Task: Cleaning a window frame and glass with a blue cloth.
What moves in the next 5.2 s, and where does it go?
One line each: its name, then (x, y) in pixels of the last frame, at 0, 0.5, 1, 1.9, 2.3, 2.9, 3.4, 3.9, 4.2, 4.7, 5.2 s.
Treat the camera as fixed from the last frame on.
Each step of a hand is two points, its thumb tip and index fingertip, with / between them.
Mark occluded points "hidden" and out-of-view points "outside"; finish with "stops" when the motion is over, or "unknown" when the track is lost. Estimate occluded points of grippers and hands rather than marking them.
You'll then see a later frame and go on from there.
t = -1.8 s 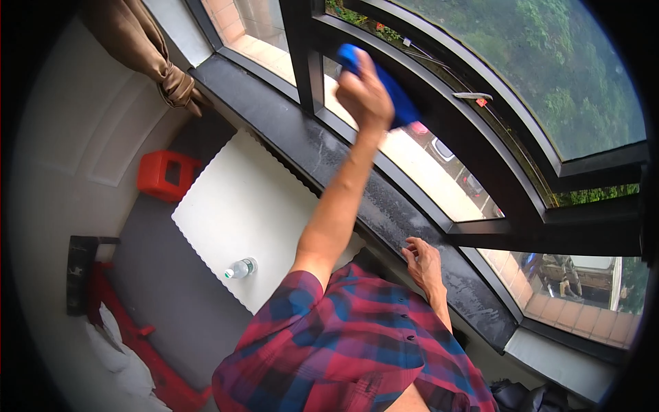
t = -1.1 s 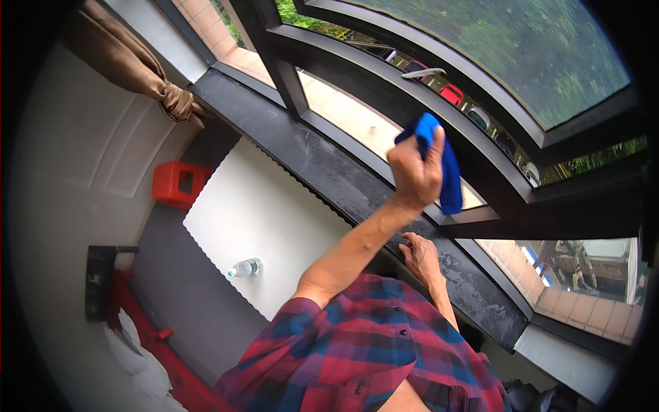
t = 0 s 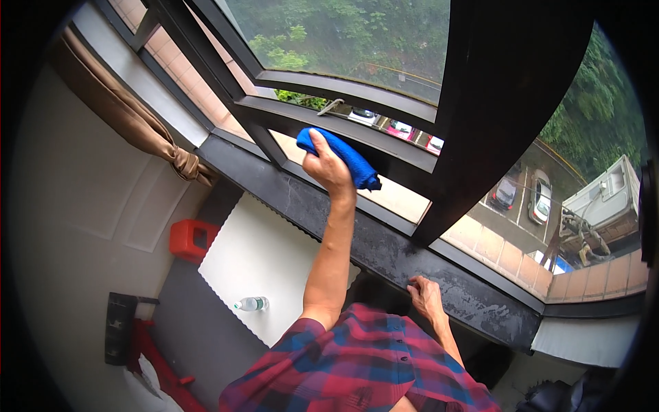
blue cloth: (345, 158) (452, 251) (397, 227) (337, 53) (359, 33) outside hidden hidden hidden hidden hidden
left hand: (313, 132)/(336, 145) (465, 224)/(454, 233) (407, 217)/(404, 223) (333, 13)/(327, 33) (362, 24)/(370, 24) (333, 34)/(335, 19) (354, 79)/(351, 65) (361, 94)/(360, 80) (363, 92)/(365, 79) (363, 92)/(364, 81) (356, 94)/(359, 83)
right hand: (410, 287)/(412, 282) (428, 270)/(432, 264) (426, 267)/(438, 254) (410, 61)/(425, 41) (352, 44)/(386, 22) unknown

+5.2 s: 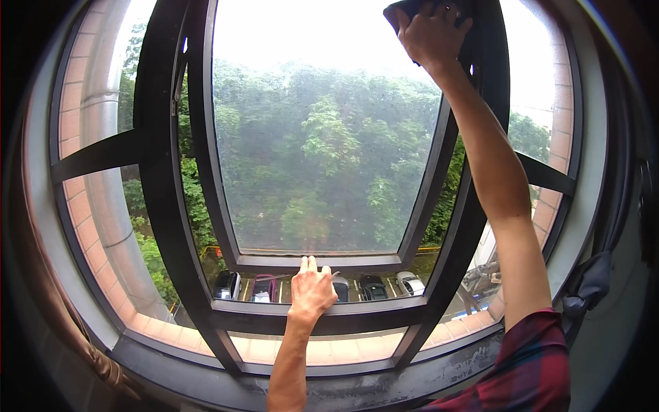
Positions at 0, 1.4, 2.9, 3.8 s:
blue cloth: (422, 19) (260, 210) hidden (383, 254)
left hand: (327, 282)/(322, 272) (324, 286)/(320, 285) (313, 289)/(311, 288) (305, 296)/(306, 298)
right hand: (405, 15)/outside (250, 227)/(236, 204) (407, 133)/(398, 123) (380, 277)/(384, 258)

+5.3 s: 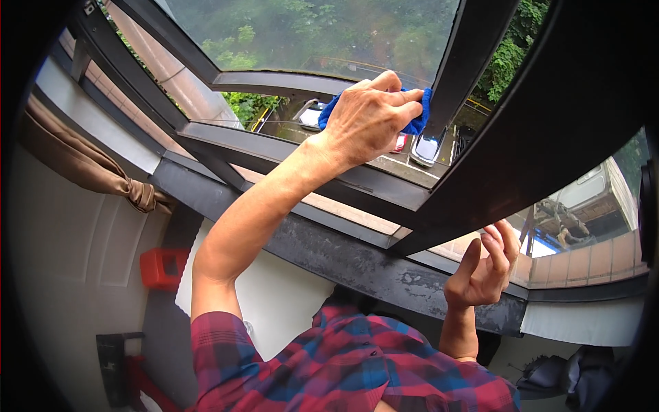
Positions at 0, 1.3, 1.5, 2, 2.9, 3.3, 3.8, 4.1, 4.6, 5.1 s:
blue cloth: (402, 113) (346, 115) (282, 90) (377, 104) (223, 92) (230, 103) (225, 91) (226, 111) outside (168, 37)
left hand: (396, 119)/(416, 110) (386, 129)/(386, 120) (274, 103)/(282, 88) (354, 117)/(369, 108) (226, 95)/(228, 92) (223, 95)/(229, 85) (217, 94)/(221, 85) (205, 98)/(205, 93) unknown
right hand: (476, 240)/(484, 235) (466, 246)/(467, 241) (458, 246)/(459, 241) (455, 244)/(457, 238) (461, 247)/(467, 240) (461, 245)/(466, 239) (459, 245)/(464, 241) (450, 241)/(455, 238) stops

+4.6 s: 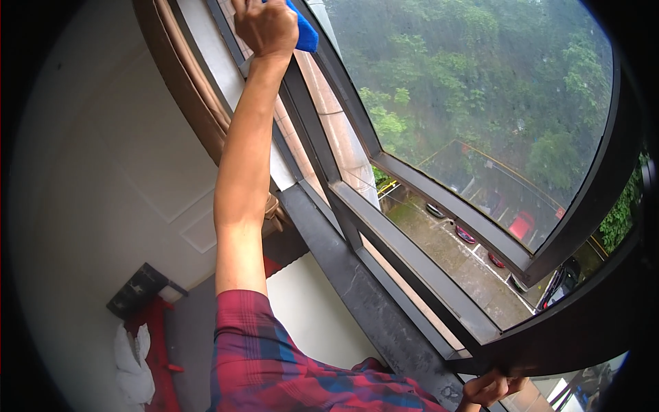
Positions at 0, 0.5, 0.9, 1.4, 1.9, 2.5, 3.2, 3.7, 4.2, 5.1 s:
blue cloth: (302, 29) (347, 97) (324, 89) (320, 57) (330, 73) (371, 157) (380, 167) (375, 170) (373, 171) (370, 145)
left hand: outside (335, 96)/(343, 81) (313, 70)/(317, 60) (305, 11)/(291, 22) (321, 36)/(301, 43) (370, 131)/(352, 129) (371, 145)/(358, 144) (378, 142)/(361, 146) (369, 149)/(355, 147) (364, 112)/(347, 115)

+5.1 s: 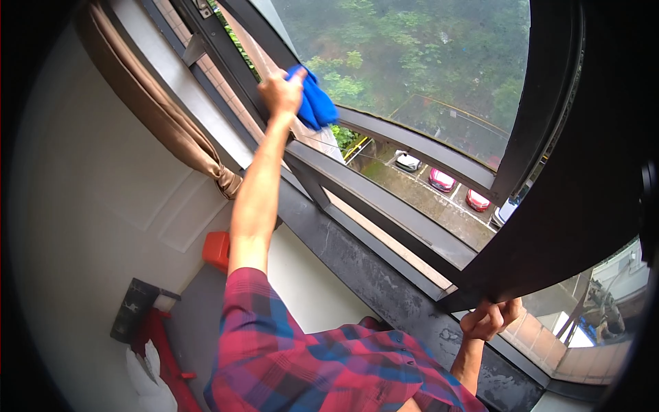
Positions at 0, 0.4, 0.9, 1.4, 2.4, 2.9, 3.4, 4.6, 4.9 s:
blue cloth: (314, 100) (330, 121) (326, 110) (301, 133) (390, 135) (409, 138) (349, 117) (353, 120) (404, 125)
left hand: (302, 69)/(287, 76) (322, 94)/(307, 101) (311, 82)/(297, 91) (296, 110)/(291, 113) (388, 132)/(384, 125) (411, 142)/(408, 131) (356, 118)/(349, 110) (357, 119)/(353, 111) (417, 133)/(418, 125)
right hand: (487, 304)/(490, 302) (487, 306)/(491, 305) (488, 303)/(491, 302) (500, 304)/(502, 302) (501, 312)/(503, 306) (505, 320)/(507, 317) (500, 318)/(502, 315) (500, 315)/(500, 314) (495, 308)/(495, 307)

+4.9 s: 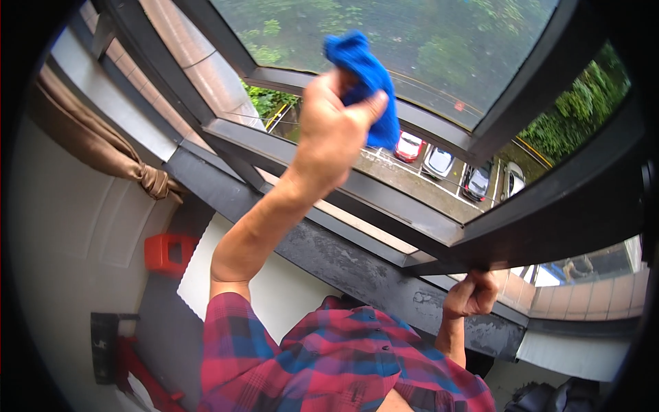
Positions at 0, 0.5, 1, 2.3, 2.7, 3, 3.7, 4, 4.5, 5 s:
blue cloth: (368, 88) (379, 126) (403, 153) (382, 123) (479, 149) (386, 124) (478, 156) (527, 131) hidden (554, 97)
left hand: (384, 96)/(385, 86) (361, 129)/(361, 125) (389, 128)/(400, 115) (385, 86)/(384, 89) (481, 128)/(481, 128) (394, 92)/(391, 91) (472, 156)/(479, 139) (499, 173)/(527, 159) (586, 102)/(594, 88) (515, 115)/(504, 113)
right hand: (475, 271)/(477, 272) (468, 273)/(471, 272) (467, 274)/(468, 273) (458, 266)/(458, 267) (460, 265)/(458, 265) (460, 265)/(458, 266) (465, 269)/(461, 269) (458, 271)/(456, 270) (448, 277)/(446, 276) (448, 277)/(446, 276)

